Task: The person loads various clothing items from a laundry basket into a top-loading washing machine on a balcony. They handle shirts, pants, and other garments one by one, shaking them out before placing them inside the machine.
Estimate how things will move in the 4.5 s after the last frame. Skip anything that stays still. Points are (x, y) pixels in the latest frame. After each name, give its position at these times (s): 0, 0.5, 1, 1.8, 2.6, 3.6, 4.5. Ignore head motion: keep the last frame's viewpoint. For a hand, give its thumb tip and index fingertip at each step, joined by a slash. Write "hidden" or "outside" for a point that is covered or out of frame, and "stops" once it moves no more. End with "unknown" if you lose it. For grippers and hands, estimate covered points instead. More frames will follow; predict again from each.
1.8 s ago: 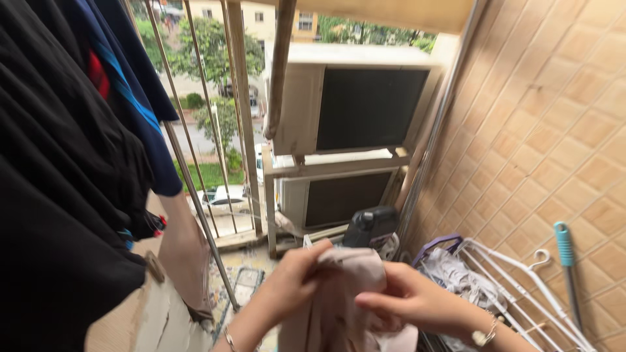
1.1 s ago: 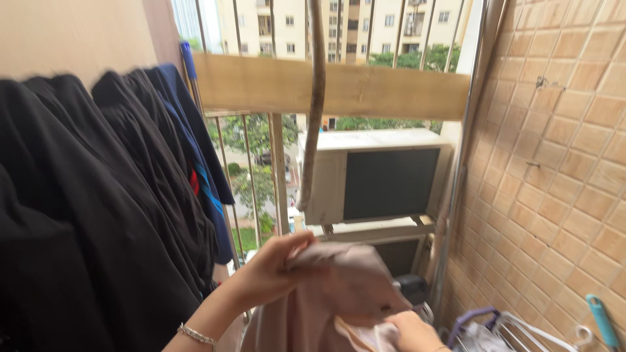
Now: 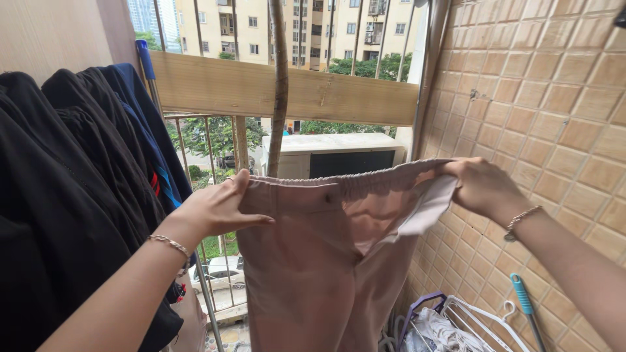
pale pink pants: (328, 269) (329, 277) (340, 275) (334, 285) (345, 277) outside hidden
left hand: (267, 223)/(242, 183) (223, 200)/(231, 166) (256, 197)/(253, 171) (303, 220)/(307, 225) (326, 215)/(335, 199) outside unknown
right hand: (447, 184)/(439, 175) (437, 209)/(417, 207) (446, 210)/(424, 200) (391, 214)/(381, 230) (358, 322)/(403, 263) outside/(545, 335) unknown

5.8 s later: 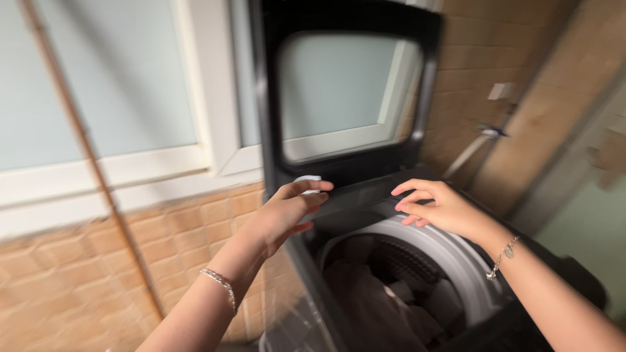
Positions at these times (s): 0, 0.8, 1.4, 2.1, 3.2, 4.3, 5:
left hand: (320, 197)/(327, 189) outside unknown
right hand: (404, 206)/(395, 195) (55, 307)/(49, 317) outside outside outside unknown

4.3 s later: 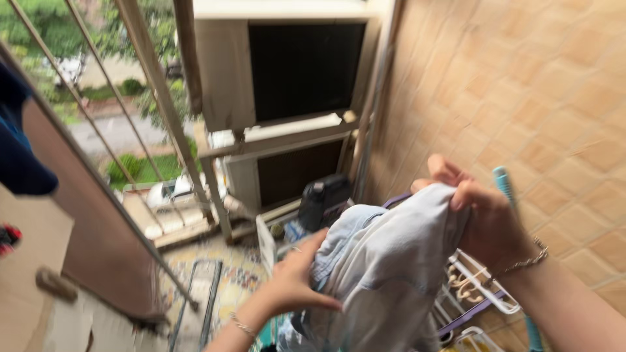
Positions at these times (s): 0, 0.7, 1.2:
light blue garment: (381, 274) outside outside
left hand: (336, 302)/(326, 236) (519, 135)/(518, 81) (294, 179)/(304, 163)
right hand: (455, 203)/(450, 184) (502, 224)/(473, 190) (480, 234)/(460, 231)

